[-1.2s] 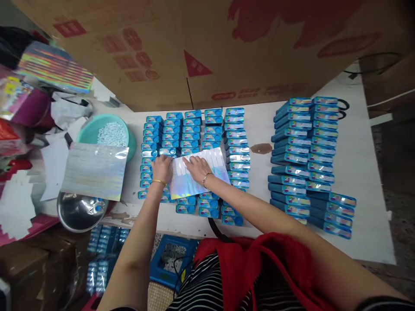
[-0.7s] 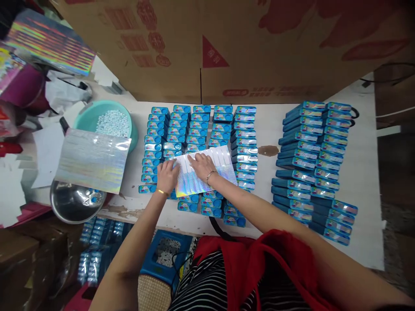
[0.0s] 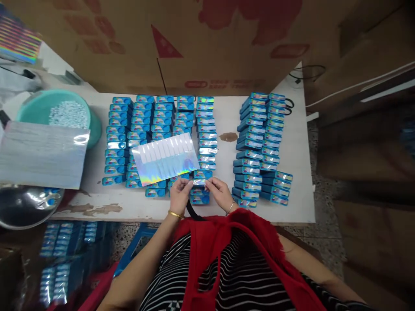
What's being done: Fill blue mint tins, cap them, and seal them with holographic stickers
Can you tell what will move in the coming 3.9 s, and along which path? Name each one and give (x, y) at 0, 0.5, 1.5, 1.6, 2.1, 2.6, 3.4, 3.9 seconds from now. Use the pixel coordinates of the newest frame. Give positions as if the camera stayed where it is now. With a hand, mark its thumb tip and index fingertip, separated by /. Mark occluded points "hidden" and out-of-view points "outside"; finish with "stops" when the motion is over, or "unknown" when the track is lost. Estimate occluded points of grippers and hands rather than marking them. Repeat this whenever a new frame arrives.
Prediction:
small holographic sticker strip: (199, 182) (208, 173) stops
small holographic sticker strip: hidden hidden hidden (138, 150) (135, 163) (184, 200) (208, 182) (206, 182)
left hand: (193, 181)/(189, 183) (203, 172)/(202, 174) (133, 149)/(135, 144) (135, 150)/(138, 148) (139, 167)/(140, 166) (180, 198)/(174, 199) (202, 181)/(201, 182) (202, 181)/(192, 178)
right hand: (205, 181)/(206, 189) (217, 174)/(216, 180) (161, 158)/(158, 148) (154, 158)/(151, 149) (153, 158)/(151, 150) (196, 198)/(192, 201) (217, 182)/(214, 184) (217, 190)/(211, 180)

